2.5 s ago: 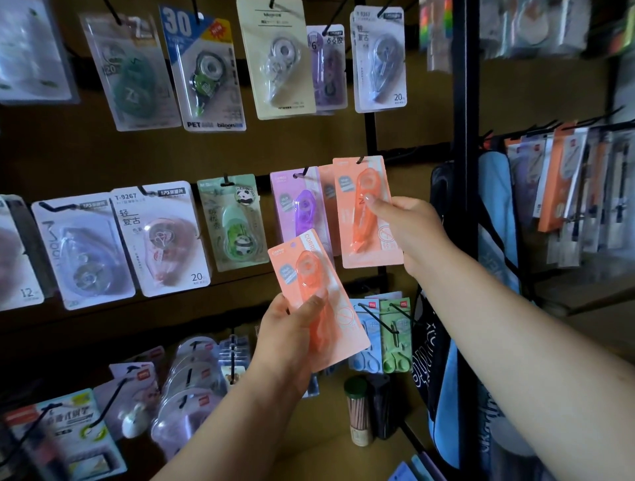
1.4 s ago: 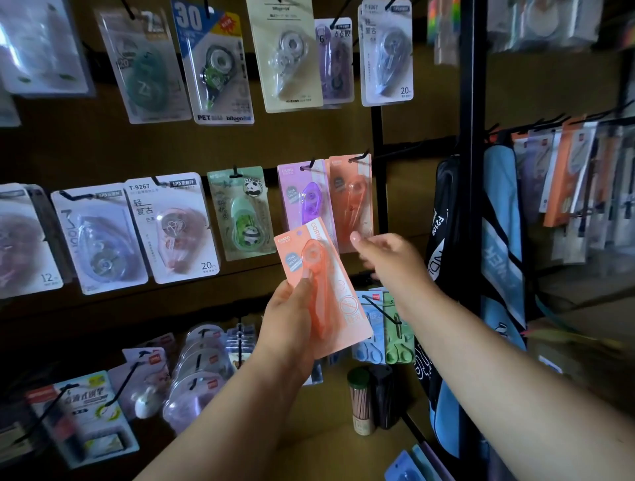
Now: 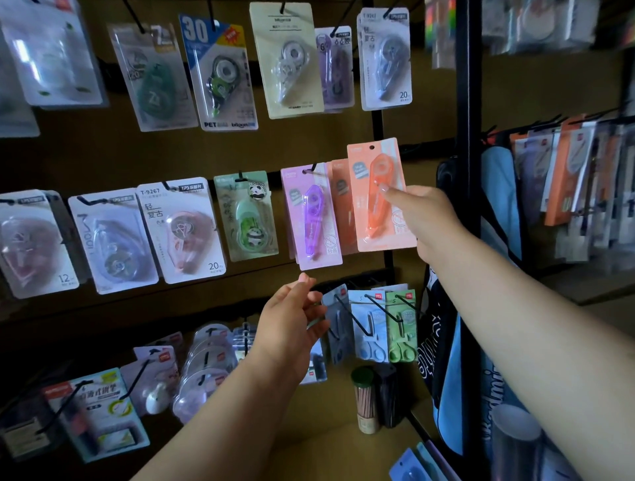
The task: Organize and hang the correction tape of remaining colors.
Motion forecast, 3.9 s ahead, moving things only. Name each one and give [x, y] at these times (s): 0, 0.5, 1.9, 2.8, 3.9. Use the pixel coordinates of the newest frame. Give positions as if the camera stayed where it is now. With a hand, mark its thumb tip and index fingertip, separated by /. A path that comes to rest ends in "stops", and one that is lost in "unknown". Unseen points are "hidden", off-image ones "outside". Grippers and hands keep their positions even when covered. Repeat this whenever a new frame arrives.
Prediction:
orange correction tape pack: [380, 195] [376, 204] [358, 207] [358, 207] hidden
left hand: [306, 275]/[318, 283] [306, 282]/[316, 289] [322, 361]/[320, 359] [361, 463]/[354, 461] outside
right hand: [377, 183]/[377, 192] [374, 195]/[373, 202] [362, 319]/[370, 336] [412, 442]/[422, 459] outside

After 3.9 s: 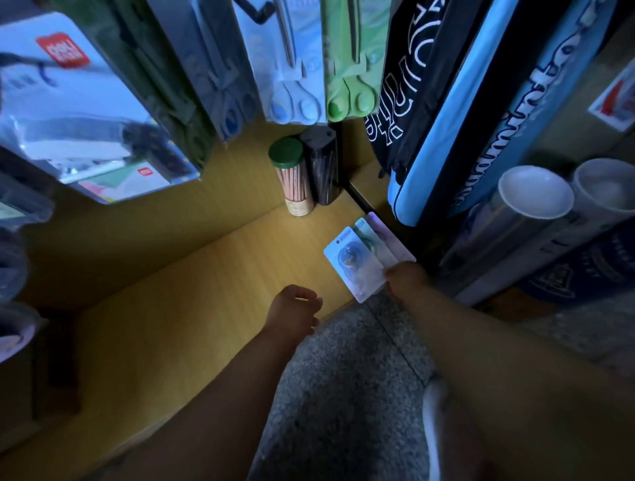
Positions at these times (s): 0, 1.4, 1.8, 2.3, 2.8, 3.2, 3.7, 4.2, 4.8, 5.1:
blue correction tape pack: [354, 264] [308, 296] [285, 289] [284, 272] [297, 274] [283, 279] [243, 296] [185, 326] [107, 340] outside
teal correction tape pack: [375, 244] [358, 260] [317, 265] [320, 273] [330, 278] [318, 280] [283, 286] [224, 294] [182, 276] [141, 252]
lilac correction tape pack: [392, 239] [392, 239] [392, 239] [378, 251] [378, 253] [368, 247] [323, 250] [281, 285] [276, 373] hidden
left hand: [322, 297]/[316, 297] [314, 294]/[322, 289] [298, 273]/[302, 271] [319, 272]/[326, 263] [328, 277]/[337, 267] [318, 280]/[324, 272] [289, 284]/[290, 272] [269, 299]/[275, 268] [291, 319]/[272, 249] [301, 348]/[263, 223]
right hand: [387, 271]/[391, 279] [386, 275]/[385, 285] [360, 276]/[360, 277] [380, 260]/[379, 275] [400, 269]/[390, 275] [388, 264]/[391, 270] [356, 266]/[367, 275] [338, 288]/[346, 299] [340, 274]/[357, 277] [292, 291]/[313, 254]

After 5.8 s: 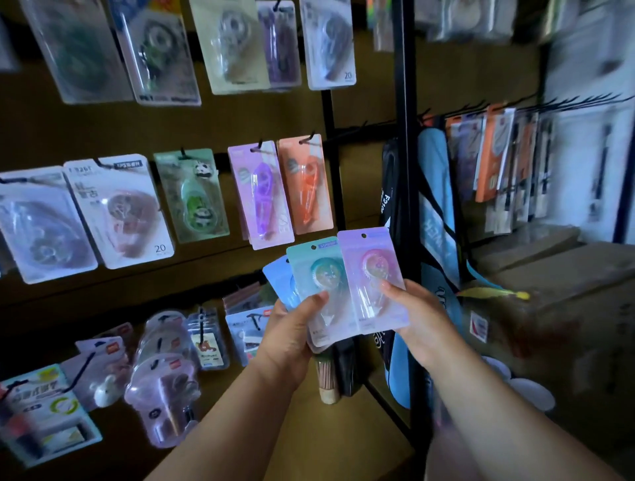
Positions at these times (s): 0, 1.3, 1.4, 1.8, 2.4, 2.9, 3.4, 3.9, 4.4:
blue correction tape pack: [282, 282] [286, 233] [284, 234] [280, 239] [299, 250] [306, 254] [310, 260] [313, 261] [318, 251]
teal correction tape pack: [325, 291] [328, 242] [327, 242] [323, 246] [336, 220] [371, 157] [357, 163] [347, 166] [347, 166]
lilac correction tape pack: [373, 279] [353, 154] [349, 155] [338, 156] stops
left hand: [329, 296]/[319, 285] [325, 245]/[316, 237] [325, 245]/[315, 237] [320, 246]/[310, 239] [318, 241]/[317, 233] [316, 247]/[318, 240] [315, 248]/[319, 246] [306, 241]/[316, 246] [314, 235]/[327, 239]
right hand: [377, 286]/[369, 283] [359, 162]/[362, 170] [353, 161]/[359, 176] [352, 186]/[359, 207] [337, 218]/[341, 223] [372, 150]/[375, 155] [362, 153]/[370, 169] [345, 197]/[350, 221] [317, 246]/[322, 252]

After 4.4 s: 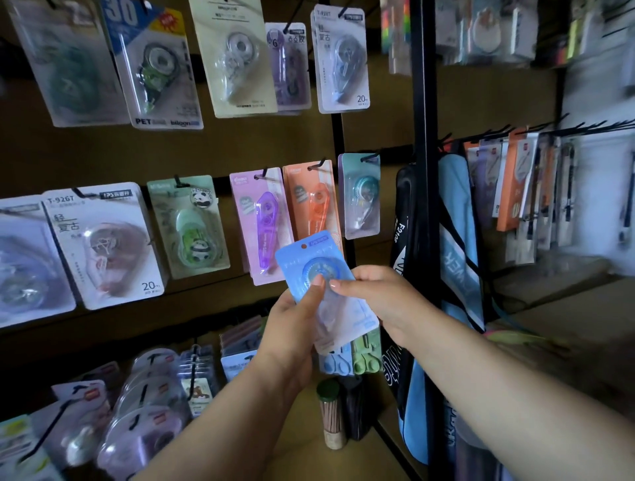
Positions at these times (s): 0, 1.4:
blue correction tape pack: [327, 291] [367, 194]
left hand: [323, 274]/[338, 276] [302, 329]/[300, 324]
right hand: [326, 285]/[332, 290] [373, 183]/[383, 199]

